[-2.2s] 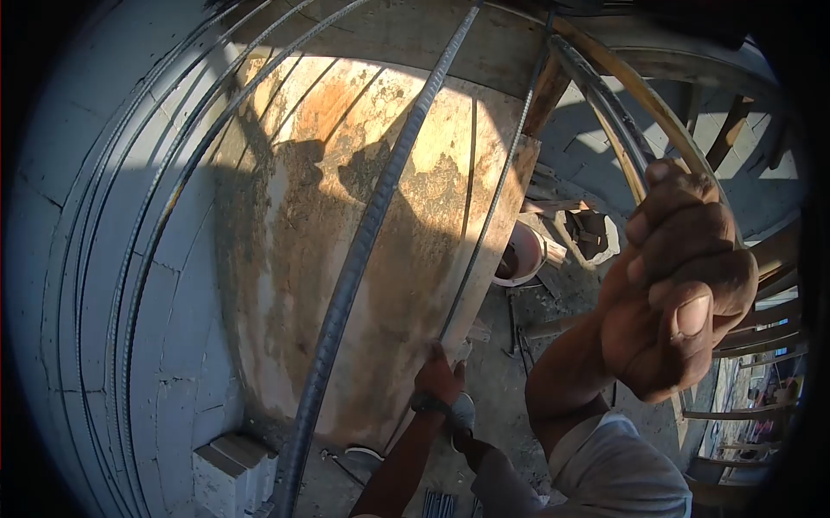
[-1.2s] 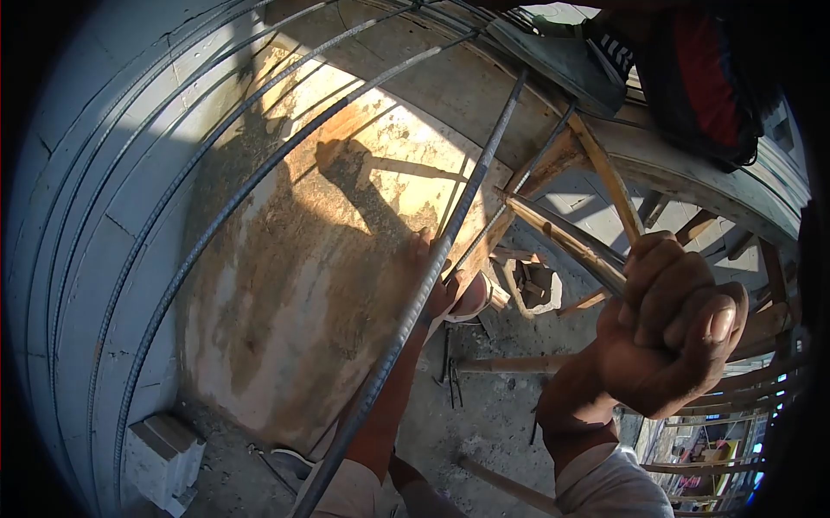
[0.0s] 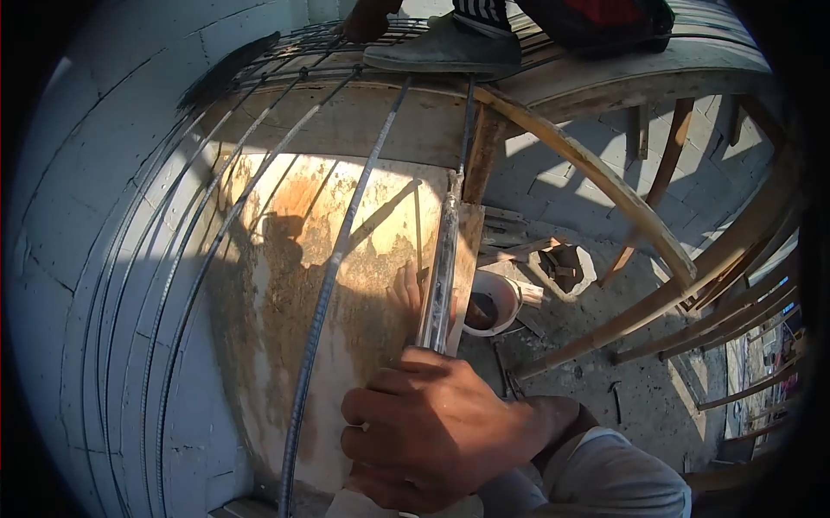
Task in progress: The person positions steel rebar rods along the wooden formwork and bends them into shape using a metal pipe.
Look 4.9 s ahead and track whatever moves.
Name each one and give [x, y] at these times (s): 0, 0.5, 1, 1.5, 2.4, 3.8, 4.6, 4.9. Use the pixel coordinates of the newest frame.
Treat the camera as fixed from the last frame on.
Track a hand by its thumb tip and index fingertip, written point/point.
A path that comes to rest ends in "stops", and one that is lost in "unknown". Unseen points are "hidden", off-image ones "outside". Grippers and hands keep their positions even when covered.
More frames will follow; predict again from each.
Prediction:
shiny steel pipe rebar bender: [441, 278] [476, 370] [456, 325] [472, 365] [459, 323] [435, 322] [413, 423] hidden
long ribbed steel rebar rod: hidden [434, 252] [432, 245] [430, 238] [415, 342] [435, 309] [433, 317] [433, 317]
left hand: [452, 294]/[429, 274] [456, 289]/[427, 265] [453, 282]/[432, 257] [446, 288]/[434, 266] [450, 296]/[438, 274] [357, 436]/[384, 417] [338, 451]/[320, 431] [346, 517]/outside
right hand: [360, 473]/[385, 452] [401, 454]/[422, 441] [417, 417]/[429, 413] [408, 442]/[428, 432] [341, 422]/[357, 393] [375, 432]/[382, 419] [355, 435]/[375, 427] [354, 422]/[367, 397]

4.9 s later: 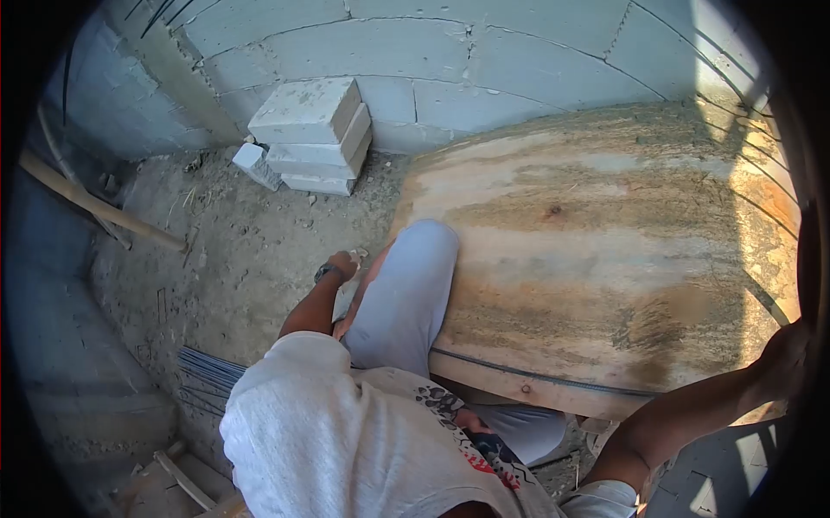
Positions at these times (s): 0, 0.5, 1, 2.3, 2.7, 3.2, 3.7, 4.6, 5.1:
long ribbed steel rebar rod: [571, 382] [571, 382] [571, 382] [571, 382] [571, 382] [571, 382] [571, 382] [571, 382] [704, 371]

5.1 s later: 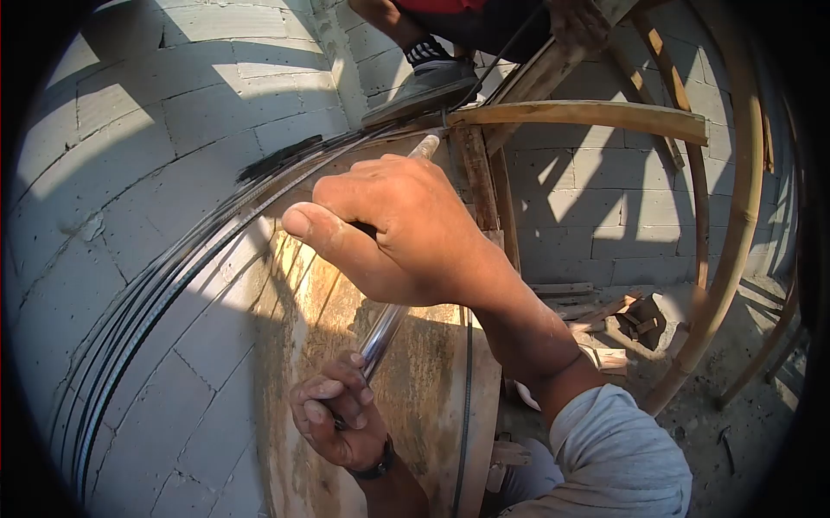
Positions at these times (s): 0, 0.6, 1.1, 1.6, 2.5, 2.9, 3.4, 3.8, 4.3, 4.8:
shiny steel pipe rebar bender: [386, 324] [450, 241] [409, 355] [446, 302] [455, 240] [432, 308] [446, 303] [434, 314] [421, 331] [448, 256]
rusty brown pipe rebar bender: [415, 158] [426, 228] [424, 222] [457, 240] [433, 236] [448, 269] [470, 269] [459, 280] [405, 190] [428, 236]
long ribbed steel rebar rod: [468, 350] [467, 413] [467, 417] [467, 415] [468, 412] [476, 320] [473, 344] [462, 445] [472, 354] [476, 295]
left hand: [300, 411]/[331, 387] [360, 437]/[413, 415] [371, 439]/[407, 418] [393, 417]/[415, 405] [379, 418]/[397, 404] [377, 419]/[394, 409] [383, 431]/[415, 420] [381, 425]/[408, 414] [373, 415]/[397, 408] [385, 413]/[408, 400]
right hand: [294, 224]/[342, 240] [372, 336]/[416, 332] [366, 342]/[413, 327] [429, 358]/[423, 341] [347, 344]/[392, 333] [409, 393]/[444, 379] [453, 394]/[453, 387] [419, 396]/[455, 386] [310, 285]/[362, 282] [370, 344]/[400, 340]

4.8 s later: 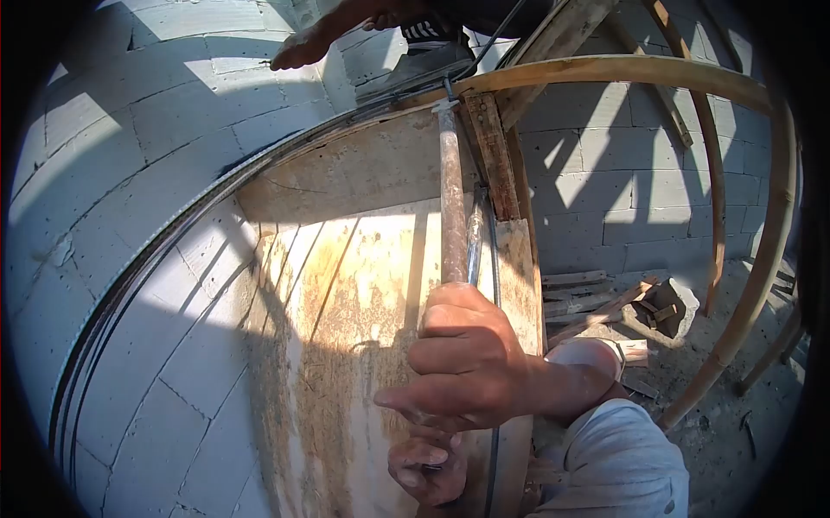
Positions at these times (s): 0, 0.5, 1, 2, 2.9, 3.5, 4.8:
shiny steel pipe rebar bender: [472, 256] [477, 253] [454, 341] [487, 258] [472, 277] hidden [450, 315]
rusty brown pipe rebar bender: [453, 231] [454, 232] [487, 252] [461, 239] [470, 258] [469, 287] [488, 246]
long ribbed steel rebar rod: [497, 298] [510, 437] [509, 288] [521, 421] [506, 301] [502, 468] [493, 370]
left hand: [404, 469]/[431, 448] [395, 491]/[421, 468] [423, 493]/[435, 464] [405, 473]/[426, 462] [409, 488]/[421, 467] [419, 495]/[417, 471] [385, 440]/[397, 412]
right hand: [377, 399]/[421, 391] [353, 409]/[427, 391] [451, 415]/[468, 398] [358, 388]/[438, 384] [388, 427]/[419, 407] [389, 448]/[388, 441] [479, 376]/[499, 303]

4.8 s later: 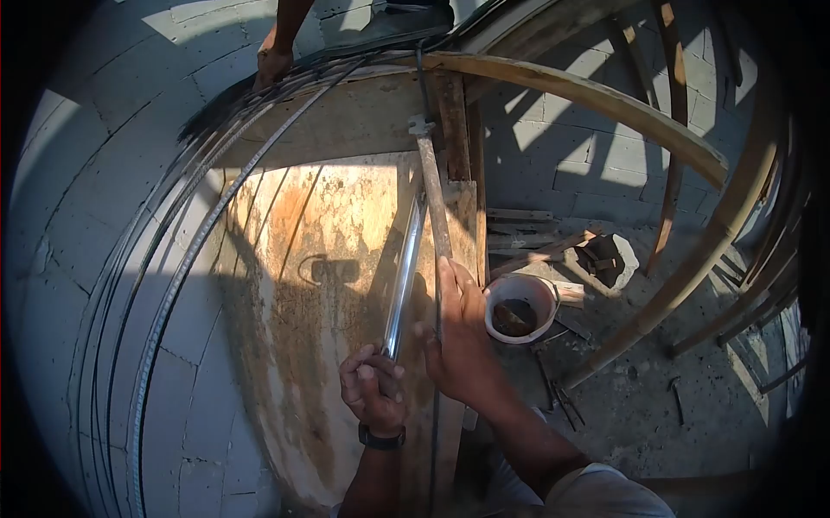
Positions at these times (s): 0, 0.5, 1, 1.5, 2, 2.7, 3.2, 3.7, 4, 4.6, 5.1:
shiny steel pipe rebar bender: [406, 275] [414, 262] [399, 253] [373, 232] [369, 219] [384, 191] [377, 113] [382, 165] [377, 153] [361, 143] [367, 160]
rusty brown pipe rebar bender: [438, 227] [442, 201] [442, 197] [446, 186] [456, 184] [441, 204] [439, 214] [460, 190] [458, 185] [440, 215] [424, 214]
long ribbed steel rebar rod: [437, 317] [432, 355] [413, 360] hidden hidden [396, 393] [421, 301] [416, 292] [416, 292] [377, 337] [373, 392]
left hand: [363, 370]/[369, 348] [412, 329]/[415, 349] [401, 324]/[385, 351] [375, 304]/[361, 326] [357, 293]/[334, 314] [378, 243]/[365, 276] [388, 146]/[361, 177] [366, 208]/[347, 257] [379, 189]/[351, 249] [345, 180]/[351, 212] [351, 204]/[371, 247]
right hand: [427, 323]/[443, 272] [442, 295]/[453, 292] [445, 293]/[456, 286] [455, 296]/[453, 289] [478, 287]/[482, 284] [444, 310]/[451, 304] [451, 305]/[458, 299] [469, 307]/[468, 308] [464, 270]/[453, 284] [448, 253]/[420, 308] [428, 259]/[397, 317]

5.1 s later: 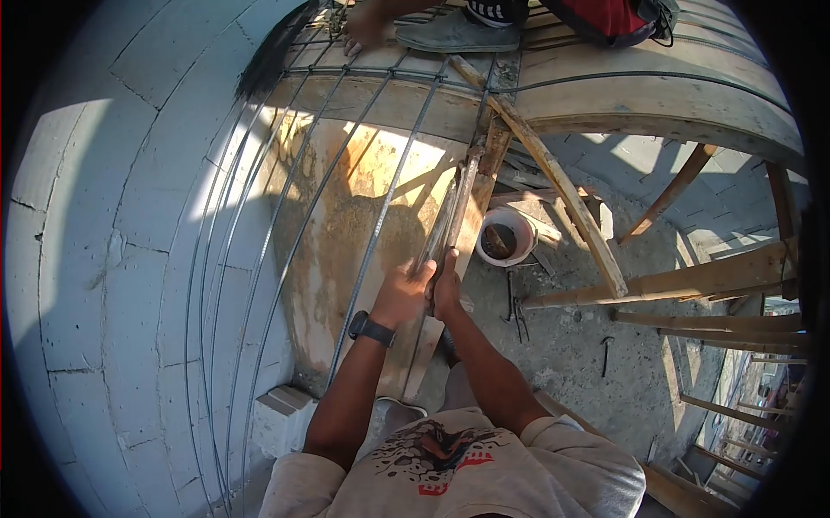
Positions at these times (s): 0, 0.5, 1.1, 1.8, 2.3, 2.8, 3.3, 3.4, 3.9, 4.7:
shiny steel pipe rebar bender: [440, 224] [432, 231] [423, 233] [436, 216] [437, 209] [446, 192] [440, 160] [439, 159] [439, 126] [461, 141]
rusty brown pipe rebar bender: [458, 220] [464, 228] [459, 226] [459, 217] [457, 212] [456, 210] [453, 211] [453, 210] [457, 206] [458, 203]
long ribbed steel rebar rod: [421, 324] [423, 290] [419, 281] [416, 310] [414, 330] [419, 315] [417, 314] [417, 316] [420, 292] [430, 280]
left hand: [433, 260]/[436, 273] [415, 281]/[414, 294] [410, 281]/[408, 283] [440, 262]/[423, 249] [442, 249]/[424, 228] [440, 160]/[448, 173] [447, 150]/[445, 139] [447, 148]/[450, 143] [455, 92]/[462, 105] [463, 95]/[467, 107]
right hand: [455, 252]/[431, 277] [444, 260]/[444, 284] [435, 261]/[436, 275] [427, 260]/[435, 259] [426, 259]/[433, 259] [430, 260]/[441, 259] [428, 260]/[437, 263] [429, 258]/[437, 262] [437, 252]/[445, 255] [437, 249]/[447, 246]

